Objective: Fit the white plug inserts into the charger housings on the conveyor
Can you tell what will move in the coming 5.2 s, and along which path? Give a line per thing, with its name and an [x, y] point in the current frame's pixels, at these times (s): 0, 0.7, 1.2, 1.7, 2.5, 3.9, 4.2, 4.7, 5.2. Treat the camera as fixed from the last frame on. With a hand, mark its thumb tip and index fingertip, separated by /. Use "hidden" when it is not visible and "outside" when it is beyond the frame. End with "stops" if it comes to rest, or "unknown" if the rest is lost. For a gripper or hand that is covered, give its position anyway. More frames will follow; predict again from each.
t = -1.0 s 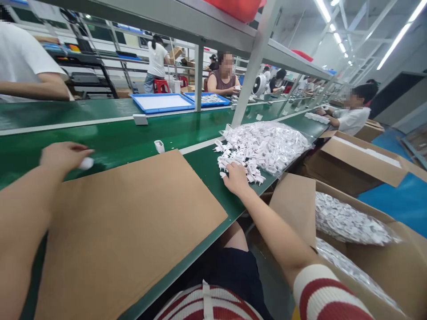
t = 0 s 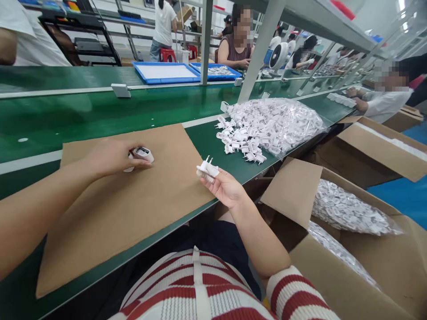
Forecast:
white charger housing: [129, 166] [121, 165] [121, 165] [121, 165] [121, 165] [132, 179] [136, 180] [133, 185] [139, 184]
white charger housing: [143, 155] [140, 194] [121, 196] [127, 191] [136, 184] outside stops
white plug insert: [207, 169] [167, 200] [121, 198] [119, 195] [155, 171] outside stops
white plug insert: hidden hidden hidden hidden hidden [182, 180] [183, 182] [137, 179] [145, 179]
left hand: [151, 160]/[144, 151] [178, 185]/[176, 174] [178, 186]/[177, 179] unknown
right hand: [207, 167]/[204, 165] [195, 191]/[198, 184] [192, 179]/[192, 170] [187, 180]/[170, 175] [202, 162]/[196, 149] [182, 180]/[185, 172] [182, 183]/[181, 177] [155, 175]/[140, 173] [159, 178]/[142, 178]

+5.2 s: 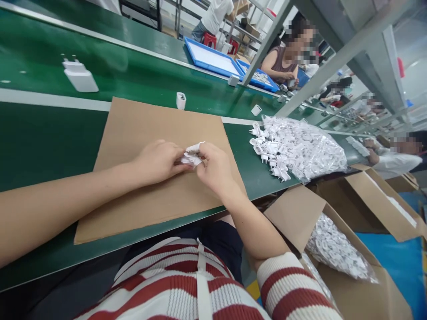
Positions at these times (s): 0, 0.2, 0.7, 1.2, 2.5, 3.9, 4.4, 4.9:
white charger housing: [186, 161] [186, 158] [131, 84] [112, 74] [112, 74] hidden hidden hidden
white charger housing: [181, 100] [181, 100] [181, 100] [164, 92] [211, 154] [223, 156] [172, 84] [155, 84]
white charger housing: [256, 110] [256, 110] [256, 110] [256, 110] [256, 110] [256, 110] [256, 110] [190, 93]
white plug insert: [191, 158] [190, 156] [127, 75] [111, 69] [111, 69] hidden hidden hidden
white plug insert: hidden hidden hidden [268, 158] [220, 151] [231, 151] [171, 77] [154, 75]
left hand: [192, 166]/[177, 166] [191, 166]/[176, 165] [150, 90]/[126, 84] [163, 98]/[153, 93] [216, 160]/[213, 150] [214, 159]/[204, 157] [174, 92]/[158, 82] [182, 96]/[183, 92]
right hand: [201, 161]/[187, 156] [193, 158]/[185, 150] [251, 156]/[249, 150] [250, 151]/[249, 151] [222, 149]/[219, 147] [216, 147]/[215, 140] [250, 144]/[246, 140] [230, 145]/[231, 148]

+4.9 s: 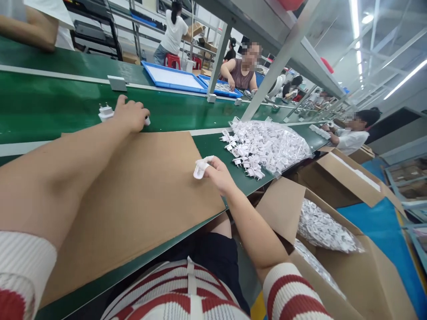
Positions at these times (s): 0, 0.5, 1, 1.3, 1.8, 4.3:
white charger housing: [147, 120] [177, 173] [172, 175] [169, 177] [170, 178] [106, 111]
white plug insert: [199, 170] [198, 173] [187, 167] [182, 169] [181, 169] hidden
brown cardboard sheet: [127, 197] [127, 197] [127, 197] [127, 197] [127, 197] [153, 179]
left hand: [147, 121]/[149, 117] [180, 171]/[178, 164] [185, 178]/[184, 164] [184, 179]/[183, 171] [184, 179]/[183, 170] [149, 156]/[149, 147]
right hand: [198, 161]/[201, 162] [197, 174]/[196, 167] [190, 167]/[186, 156] [186, 170]/[176, 163] [186, 169]/[175, 163] [230, 166]/[226, 159]

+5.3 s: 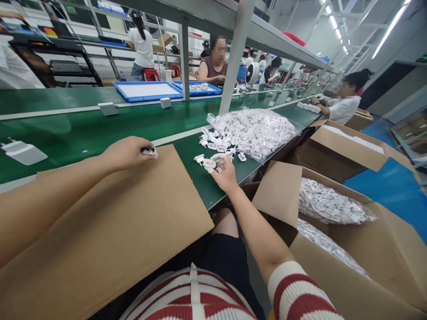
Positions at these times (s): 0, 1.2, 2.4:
white charger housing: [149, 153] [142, 193] [142, 181]
white plug insert: [209, 165] [162, 183] [155, 172]
left hand: [157, 156]/[153, 152] [165, 192]/[166, 175] [160, 179]/[155, 179]
right hand: [207, 167]/[212, 160] [164, 182]/[160, 181] [172, 179]/[169, 166]

